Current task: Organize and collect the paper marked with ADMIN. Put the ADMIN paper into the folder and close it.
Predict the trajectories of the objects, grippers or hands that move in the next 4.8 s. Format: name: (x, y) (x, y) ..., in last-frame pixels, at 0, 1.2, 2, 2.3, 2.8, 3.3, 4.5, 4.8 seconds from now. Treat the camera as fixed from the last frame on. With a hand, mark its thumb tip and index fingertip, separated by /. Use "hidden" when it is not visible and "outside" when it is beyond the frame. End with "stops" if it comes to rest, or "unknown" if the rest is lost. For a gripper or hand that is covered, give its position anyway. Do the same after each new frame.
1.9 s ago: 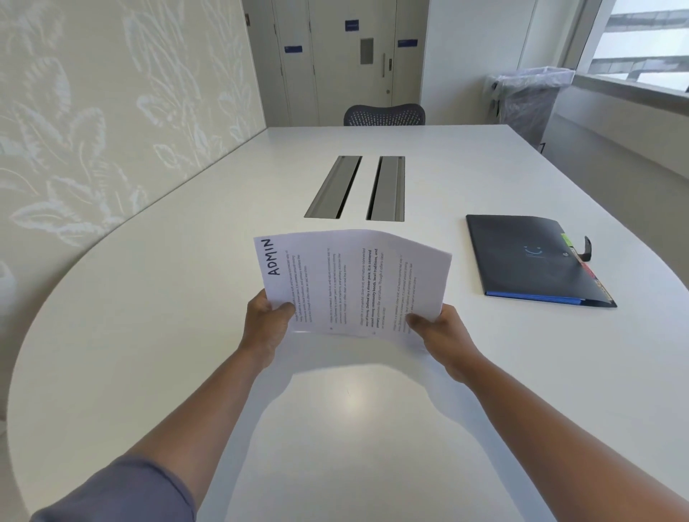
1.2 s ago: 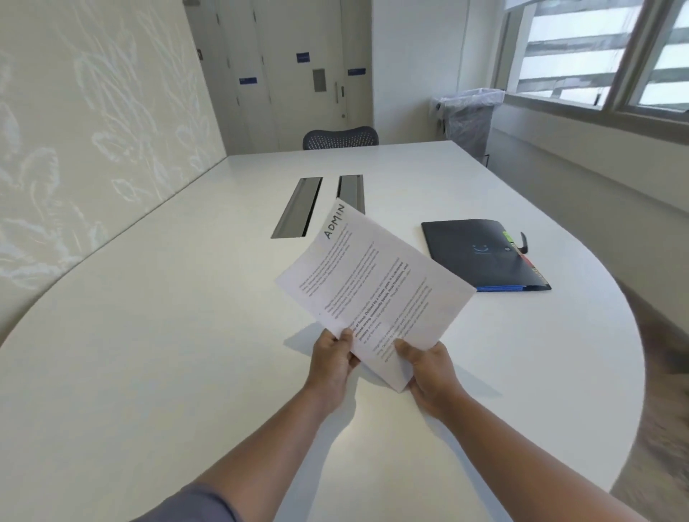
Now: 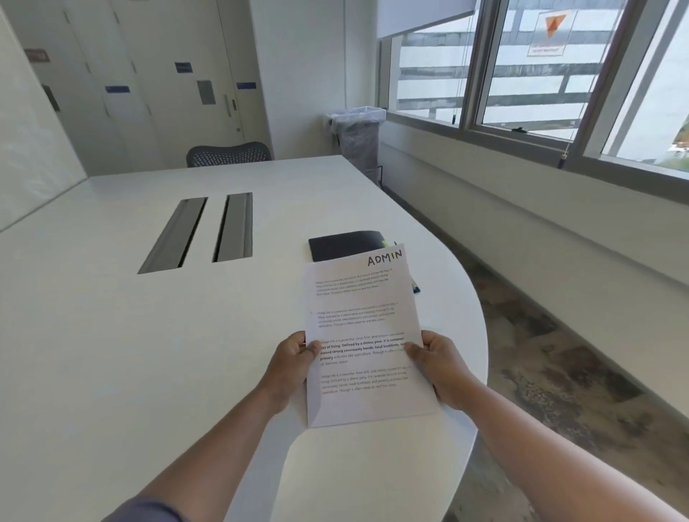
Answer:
white printed paper marked ADMIN: (363, 335) (428, 258) (445, 232) (445, 232) (449, 233) (458, 230) (448, 227) (448, 222)
black expanding folder with blue smiley: (353, 246) (353, 246) (353, 246) (353, 246) (362, 267) stops
left hand: (319, 342)/(326, 342) (374, 294)/(367, 292) (418, 285)/(391, 275) (419, 283)/(390, 281) (411, 282)/(395, 295) (376, 268)/(387, 285) (363, 267)/(373, 274) (364, 266)/(373, 272)
right hand: (409, 343)/(399, 345) (459, 273)/(454, 272) (462, 254)/(459, 251) (462, 253)/(459, 252) (465, 254)/(461, 254) (472, 251)/(470, 248) (479, 234)/(470, 236) (478, 228)/(469, 229)

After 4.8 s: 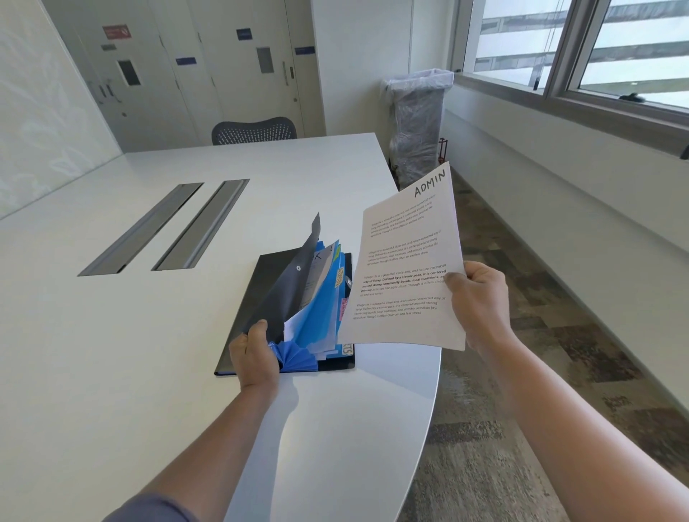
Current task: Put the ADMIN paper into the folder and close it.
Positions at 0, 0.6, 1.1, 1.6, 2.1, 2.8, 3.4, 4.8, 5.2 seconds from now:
white printed paper marked ADMIN: (409, 266) (398, 247) (385, 267) (355, 287) (344, 290) (351, 301) (349, 307) hidden hidden
left hand: (263, 322)/(264, 337) (264, 322)/(267, 339) (264, 323)/(267, 343) (275, 327)/(271, 351) (298, 319)/(308, 327) (307, 326)/(314, 322) (304, 326)/(312, 322) (330, 353)/(307, 361) (305, 331)/(285, 332)
right hand: (456, 282)/(441, 280) (444, 262)/(437, 263) (432, 278)/(428, 279) (404, 291)/(399, 288) (375, 288)/(368, 289) (356, 299)/(357, 301) (348, 312)/(351, 308) (355, 303)/(359, 298) (352, 306)/(360, 305)

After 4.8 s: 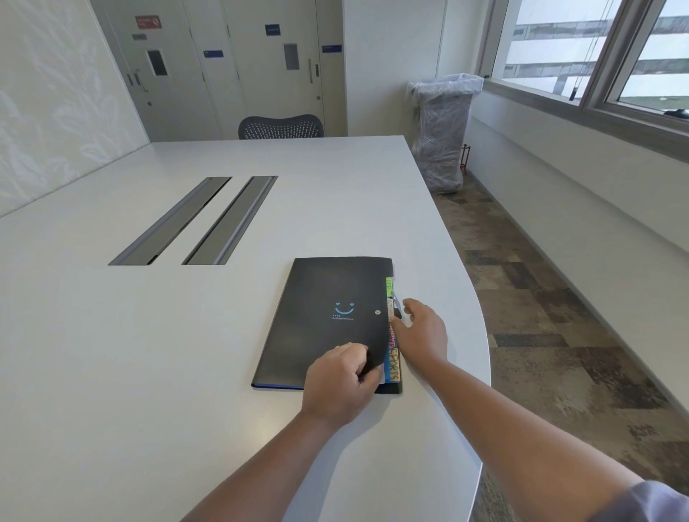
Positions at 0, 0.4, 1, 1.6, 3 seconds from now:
black expanding folder with blue smiley: (334, 320) (334, 320) (317, 338) (52, 406) (64, 423)
left hand: (374, 368)/(351, 375) (350, 343)/(326, 342) (257, 366)/(257, 356) outside outside/(6, 413)
right hand: (397, 315)/(400, 310) (396, 318)/(402, 317) (359, 351)/(388, 329) (108, 444)/(118, 407) (103, 447)/(153, 390)

